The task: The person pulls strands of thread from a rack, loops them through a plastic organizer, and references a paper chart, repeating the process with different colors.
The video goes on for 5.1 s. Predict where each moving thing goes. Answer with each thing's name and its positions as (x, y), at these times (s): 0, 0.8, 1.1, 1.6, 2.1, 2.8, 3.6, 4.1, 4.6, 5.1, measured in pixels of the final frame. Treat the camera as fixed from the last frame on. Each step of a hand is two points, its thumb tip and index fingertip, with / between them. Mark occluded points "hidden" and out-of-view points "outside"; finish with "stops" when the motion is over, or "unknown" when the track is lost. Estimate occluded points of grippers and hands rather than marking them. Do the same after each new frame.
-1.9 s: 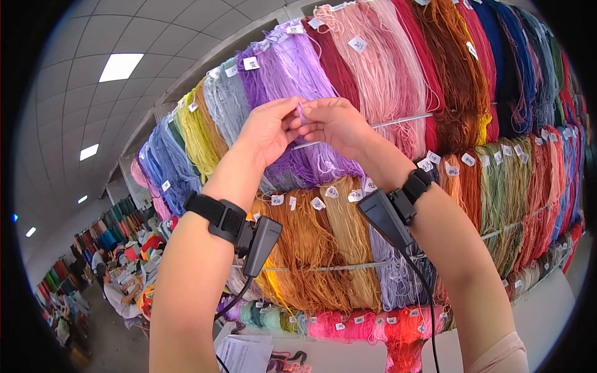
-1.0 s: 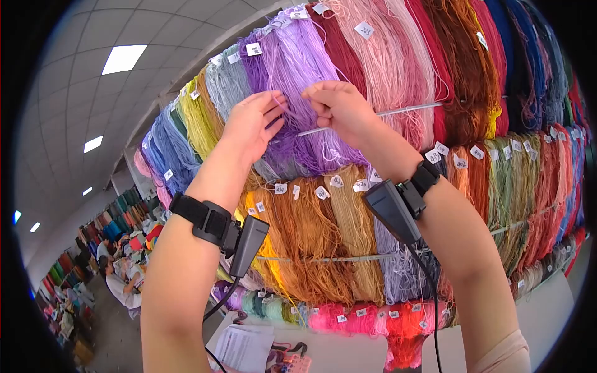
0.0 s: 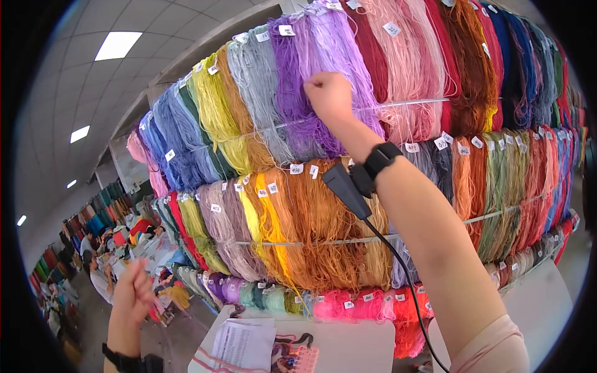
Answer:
lavender thread strands: (301, 170) (332, 181) (331, 178) (330, 179) (329, 179) (301, 175) (261, 170) (307, 192) (350, 219) hidden
left hand: (137, 265)/(146, 264) (331, 75)/(334, 79) (326, 74)/(331, 79) (324, 76)/(329, 79) (315, 61)/(323, 69) outside (256, 82)/(266, 88) (295, 75)/(303, 83) (294, 208)/(294, 214) unknown
right hand: (308, 84)/(314, 86) (339, 84)/(337, 89) (336, 81)/(334, 87) (336, 85)/(330, 88) (327, 103)/(319, 105) (320, 87)/(320, 84) (324, 76)/(329, 77) (335, 72)/(332, 76) (359, 118)/(351, 113) (160, 365)/(154, 359)

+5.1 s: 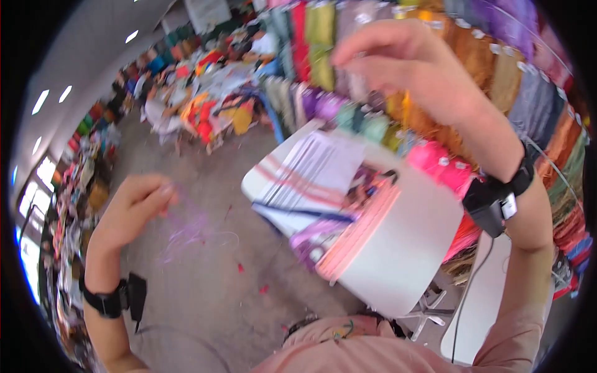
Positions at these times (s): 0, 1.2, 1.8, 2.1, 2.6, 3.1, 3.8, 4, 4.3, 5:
lavender thread strands: (187, 231) (218, 151) (367, 177) (295, 223) (379, 234) stops
left hand: (170, 189)/(168, 207) (227, 195)/(231, 202) (292, 170)/(299, 172) (298, 219)/(304, 225) (342, 227)/(344, 234) (348, 229)/(347, 235) (345, 229)/(344, 235) stops
right hand: (359, 67)/(344, 61) (340, 114)/(350, 123) (557, 80)/(552, 86) (486, 240)/(490, 229) (343, 237)/(354, 229) (345, 243)/(353, 231) stops

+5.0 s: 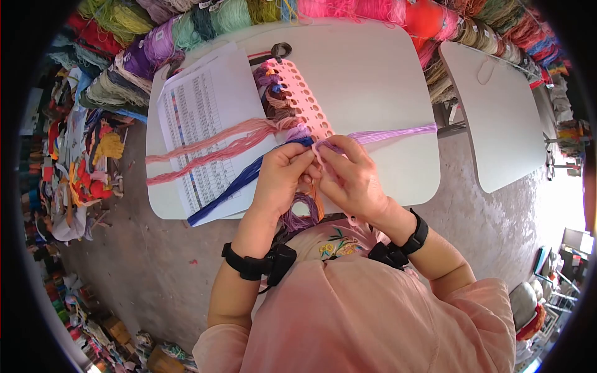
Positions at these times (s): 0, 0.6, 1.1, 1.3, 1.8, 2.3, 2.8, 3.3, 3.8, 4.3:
lavender thread strands: (373, 136) (374, 128) (365, 138) (360, 139) (289, 164) (218, 188) stops
left hand: (311, 151)/(316, 158) (312, 150)/(317, 153) (283, 153)/(288, 157) (267, 156)/(278, 153) (233, 185)/(236, 203) (120, 237)/(121, 230) (195, 165)/(184, 143) (201, 166)/(188, 144) (199, 164)/(187, 137) (198, 162)/(186, 134)
right hand: (326, 176)/(325, 149) (326, 169)/(326, 144) (327, 172)/(320, 151) (329, 162)/(321, 144) (323, 166)/(318, 143) (314, 167)/(313, 145) (306, 173)/(301, 155) (309, 171)/(305, 152) stops

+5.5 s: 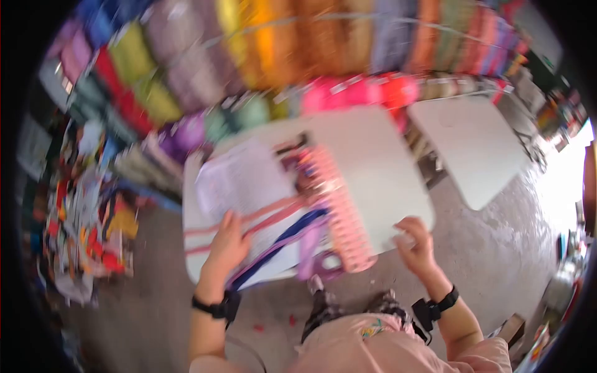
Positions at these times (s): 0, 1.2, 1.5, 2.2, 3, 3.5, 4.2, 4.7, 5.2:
light blue thread strands: hidden hidden hidden hidden hidden (511, 42) (510, 41) (509, 39) (390, 52)
left hand: (247, 238)/(235, 215) (558, 143)/(554, 137) (547, 118)/(544, 113) (532, 84)/(530, 78) (523, 72)/(521, 68) (511, 37)/(509, 38) (510, 35)/(508, 36) (511, 32)/(508, 31) (465, 209)/(468, 216)
right hand: (400, 242)/(399, 228) (550, 157)/(549, 154) (542, 121)/(541, 118) (521, 72)/(519, 67) (507, 40)/(506, 40) (513, 42)/(511, 41) (512, 42)/(510, 41) (510, 44)/(509, 44) (504, 41)/(502, 39)

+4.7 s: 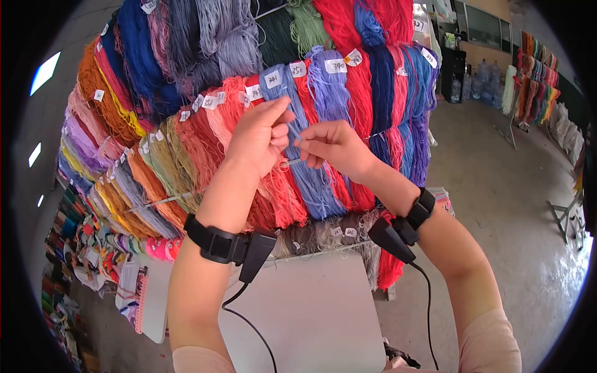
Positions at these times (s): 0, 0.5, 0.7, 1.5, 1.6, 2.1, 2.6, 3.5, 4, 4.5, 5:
light blue thread strands: (288, 131) (225, 197) (225, 203) (224, 293) (239, 285) (296, 205) (313, 197) (295, 210) (310, 195) outside hidden
left hand: (284, 101)/(288, 103) (178, 354)/(175, 358) (155, 362)/(157, 366) (173, 232)/(187, 228) (188, 218)/(204, 215) (285, 109)/(293, 113) (303, 107)/(301, 114) (269, 109)/(269, 116) (263, 108)/(272, 117) outside unknown
right hand: (304, 144)/(298, 147) (310, 137)/(307, 130) (296, 134)/(298, 124) (311, 115)/(305, 115) (311, 114)/(304, 116) (317, 110)/(309, 119) (316, 114)/(309, 120) (318, 110)/(312, 111) (298, 120)/(286, 118) (285, 136)/(278, 122) unknown

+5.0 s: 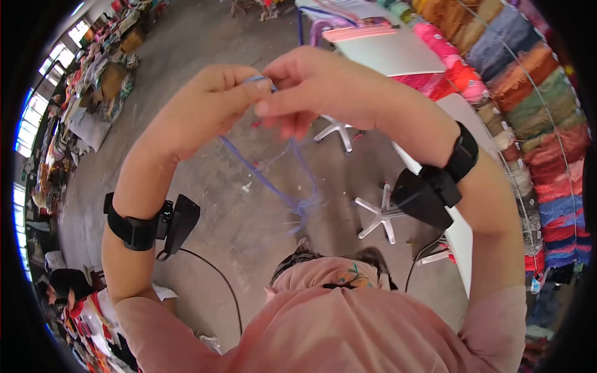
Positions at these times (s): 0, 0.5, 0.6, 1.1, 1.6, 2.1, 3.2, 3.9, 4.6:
pink plastic thread organizer: (359, 33) (359, 33) (359, 33) (359, 33) (359, 33) (359, 33) (371, 29) (366, 30) (366, 33)
light blue thread strands: (275, 186) (242, 27) (248, 10) outside outside (409, 10) (387, 27) (377, 27) (376, 29)
left hand: (269, 83)/(261, 110) (195, 76)/(200, 80) (200, 71)/(204, 76) (223, 52)/(222, 56) (264, 33)/(264, 36) (336, 16)/(339, 20) (359, 24)/(359, 26) (349, 14)/(349, 18) (351, 20)/(358, 25)
right hand: (259, 112)/(254, 109) outside outside outside outside (395, 17)/(395, 18) (355, 22)/(364, 21) (355, 24)/(362, 21) (357, 30)/(366, 25)

